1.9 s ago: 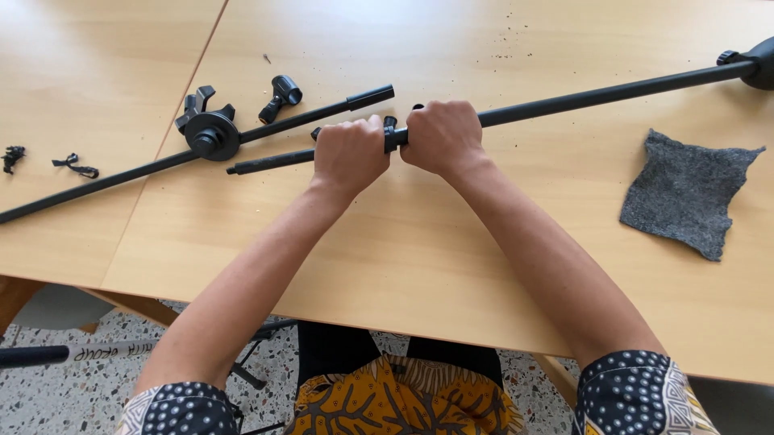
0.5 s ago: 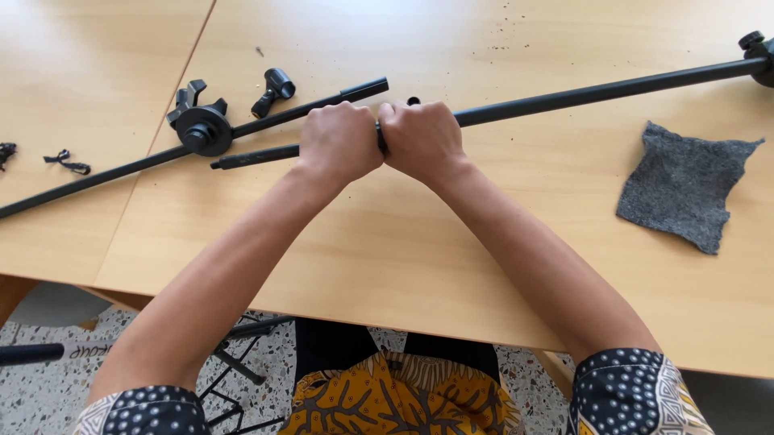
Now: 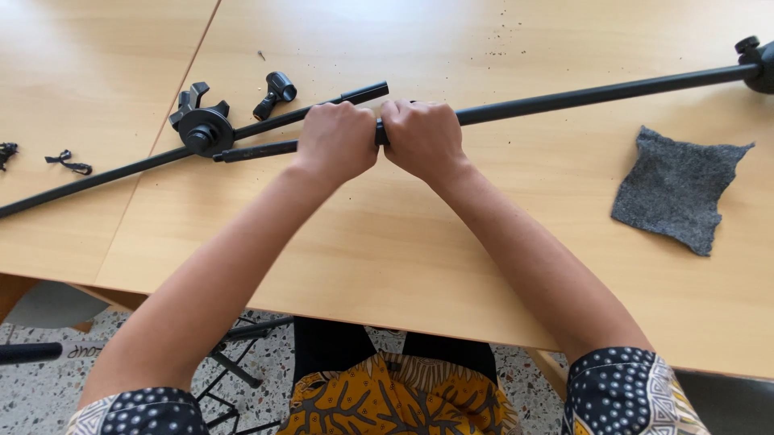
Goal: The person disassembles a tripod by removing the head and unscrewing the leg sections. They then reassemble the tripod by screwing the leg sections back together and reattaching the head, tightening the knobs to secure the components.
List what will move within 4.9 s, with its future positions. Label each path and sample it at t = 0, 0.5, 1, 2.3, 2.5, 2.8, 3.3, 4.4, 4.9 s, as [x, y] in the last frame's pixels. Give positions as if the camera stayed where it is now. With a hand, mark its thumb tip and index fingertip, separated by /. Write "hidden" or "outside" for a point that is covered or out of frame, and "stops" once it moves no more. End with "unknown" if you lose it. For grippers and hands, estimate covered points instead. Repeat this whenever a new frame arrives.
black stand pole with orange logo: [508, 109] [503, 112] [488, 115] [555, 78] stops
black boom arm with round pivot clamp: [206, 133] [206, 133] [206, 133] [205, 130] [197, 136] [185, 146] [176, 151] [182, 162] [111, 152]
small black ring cap: [311, 126] [311, 126] [311, 126] [311, 126] [315, 139] [317, 180] stops
left hand: [373, 144]/[359, 138] [328, 147]/[315, 151] [306, 153]/[297, 165] [296, 147]/[292, 105] [286, 136]/[282, 121] [273, 148]/[272, 134] [188, 142]/[165, 124] [201, 173]/[159, 151] [137, 159]/[81, 136]
right hand: [389, 134]/[397, 125] [380, 146]/[390, 123] [411, 136]/[413, 129] [483, 86]/[482, 89] stops

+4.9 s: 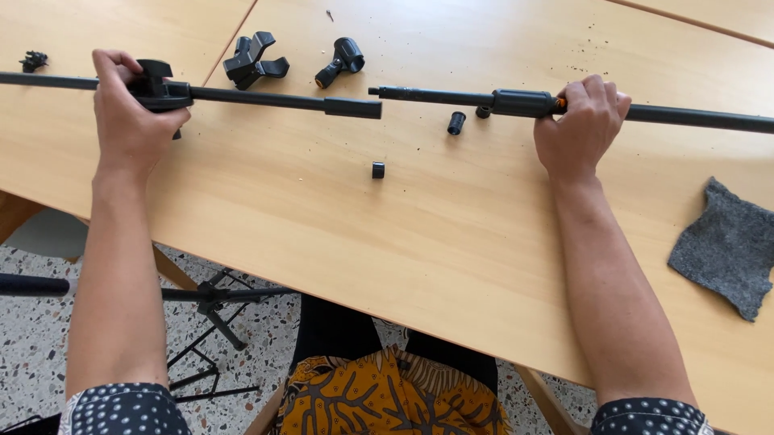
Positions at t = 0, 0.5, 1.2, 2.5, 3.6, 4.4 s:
black stand pole with orange logo: [642, 114] [640, 114] [642, 115] [639, 111] [636, 113] [625, 104]
black boom arm with round pivot clamp: [158, 92] [146, 91] [209, 41] [367, 73] [478, 92] [458, 95]
small black cable tie: [107, 89] [107, 89] [107, 89] [107, 89] [206, 99] [196, 114]
left hand: [188, 106]/[137, 70] [170, 102]/[121, 74] [234, 58]/[179, 30] [396, 63]/[357, 46] [512, 60]/[468, 61] [408, 111]/[405, 104]
right hand: [561, 104]/[561, 108] [560, 103]/[559, 107] [563, 105]/[560, 109] [563, 106]/[558, 105] [560, 108]/[558, 98] [457, 131]/[479, 119]

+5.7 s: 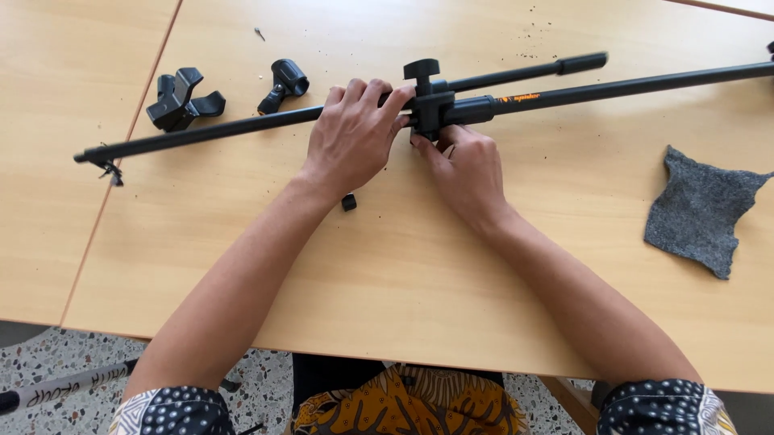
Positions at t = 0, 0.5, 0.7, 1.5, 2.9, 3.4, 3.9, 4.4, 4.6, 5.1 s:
black stand pole with orange logo: [583, 93] [586, 92] [588, 93] [602, 93] [584, 88] [585, 90] [581, 88] [575, 86] stops
black boom arm with round pivot clamp: [427, 101] [436, 100] [435, 99] [442, 96] [428, 98] [427, 99] [425, 98] [422, 99] stops
small black cable tie: [109, 168] [125, 158] [121, 164] [105, 160] [119, 188] stops
left hand: [403, 117]/[406, 93] [406, 107]/[413, 91] [407, 105]/[415, 88] [404, 118]/[424, 91] [408, 116]/[412, 96] [414, 120]/[406, 97] [416, 117]/[400, 100] [412, 117]/[409, 94] [413, 118]/[392, 103] [393, 116]/[370, 71]
right hand: [417, 140]/[434, 155] [428, 135]/[422, 136] [428, 134]/[424, 136] [431, 135]/[430, 136] [433, 116]/[437, 98] [426, 120]/[444, 109] [417, 110]/[450, 113] [415, 121]/[454, 112] [417, 115]/[453, 113] [456, 114]/[470, 78]

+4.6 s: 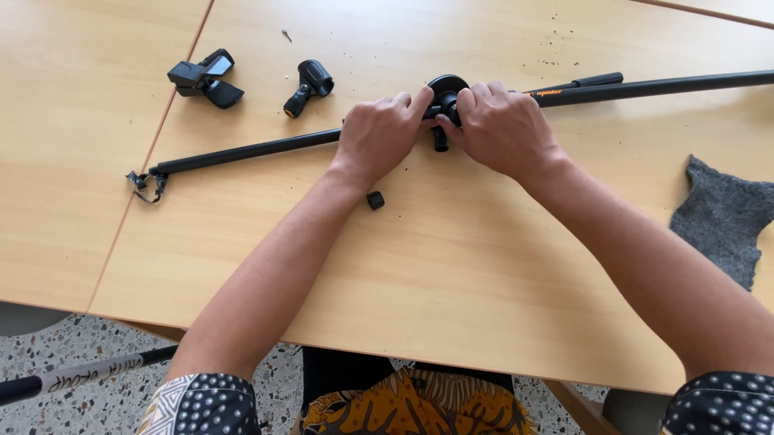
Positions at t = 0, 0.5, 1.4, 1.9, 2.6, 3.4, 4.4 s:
black stand pole with orange logo: [602, 92] [604, 86] [614, 93] [616, 100] [609, 104] [605, 103] [611, 99]
black boom arm with round pivot clamp: [446, 99] [445, 93] [454, 97] [459, 102] [461, 105] [454, 101] [447, 102]
small black cable tie: [148, 186] [148, 186] [159, 167] [176, 156] stops
left hand: [436, 118]/[417, 102] [418, 116]/[396, 71] [405, 103]/[417, 86] [400, 101]/[424, 96] [397, 103]/[420, 102] [410, 105]/[411, 84] [410, 110]/[397, 128]
right hand: [441, 115]/[477, 114] [480, 115]/[496, 80] [464, 127]/[480, 73] [458, 143]/[479, 88] [451, 143]/[484, 99] [466, 124]/[487, 99] [463, 127]/[483, 83]

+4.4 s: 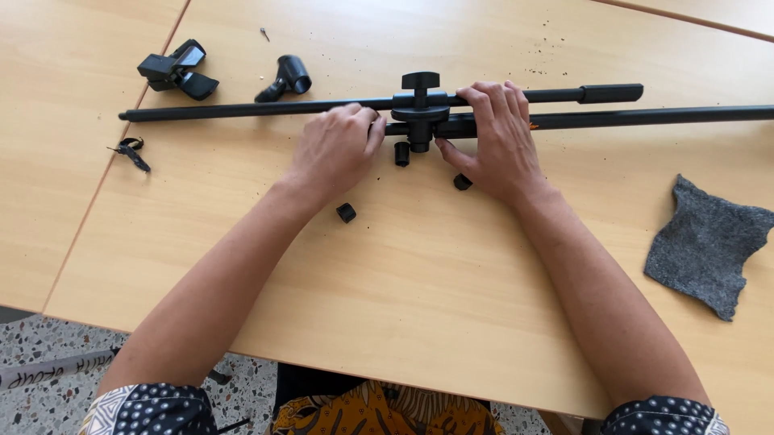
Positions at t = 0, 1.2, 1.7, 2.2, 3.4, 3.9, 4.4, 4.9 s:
black stand pole with orange logo: [585, 120] [596, 113] [607, 105] [602, 109] [584, 112] [584, 112] [573, 114] [573, 112]
black boom arm with round pivot clamp: [420, 112] [436, 98] [436, 91] [427, 98] [422, 114] stops
small black threaded nut: [462, 181] [462, 181] [462, 181] [462, 181] [368, 181] [268, 136] [249, 150] [261, 153]
left hand: [384, 119]/[373, 136] [398, 119]/[391, 93] [402, 113]/[394, 97] [398, 129]/[391, 112] [401, 184]/[399, 167] [313, 120]/[329, 121] [293, 139]/[312, 123] [308, 146]/[312, 127]
right hand: [439, 138]/[459, 94] [426, 141]/[426, 138] [443, 129]/[424, 130] [444, 123]/[416, 142] [399, 181]/[395, 159] [412, 165]/[412, 153] [427, 149]/[432, 125] [426, 146]/[438, 116]

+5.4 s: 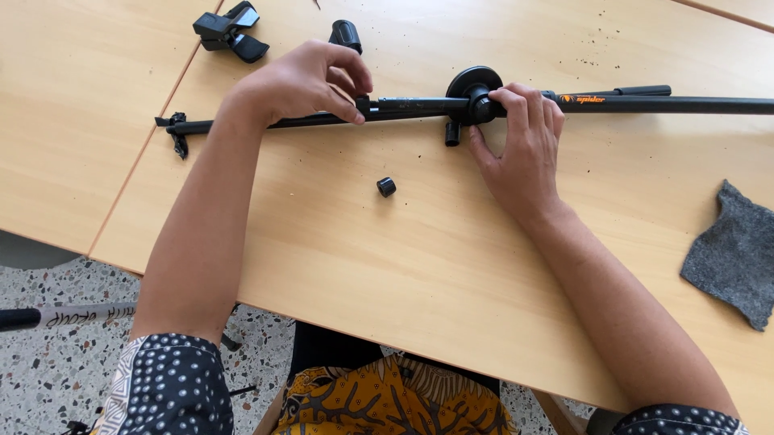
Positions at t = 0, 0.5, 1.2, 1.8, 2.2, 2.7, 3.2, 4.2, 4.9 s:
black stand pole with orange logo: [634, 104] [636, 104] [638, 103] [641, 105] [642, 105] [642, 106] [644, 105] [652, 104] [652, 104]
small black threaded nut: [362, 106] [360, 105] [363, 104] [367, 105] [370, 105] [373, 106] [378, 106] [373, 100] [376, 88]
left hand: [361, 125]/[366, 97] [358, 95]/[365, 83] [358, 106]/[366, 79] [351, 85]/[365, 73] [338, 65]/[362, 67] [338, 60]/[371, 80] [346, 59]/[371, 72] [360, 101]/[373, 88] [443, 155]/[445, 135]
right hand: [476, 128]/[492, 98] [472, 130]/[491, 98] [473, 130]/[490, 97] [474, 130]/[492, 97] [476, 130]/[492, 100] [477, 132]/[493, 100] [480, 127]/[493, 101] [453, 137]/[467, 120] [463, 143]/[459, 139]

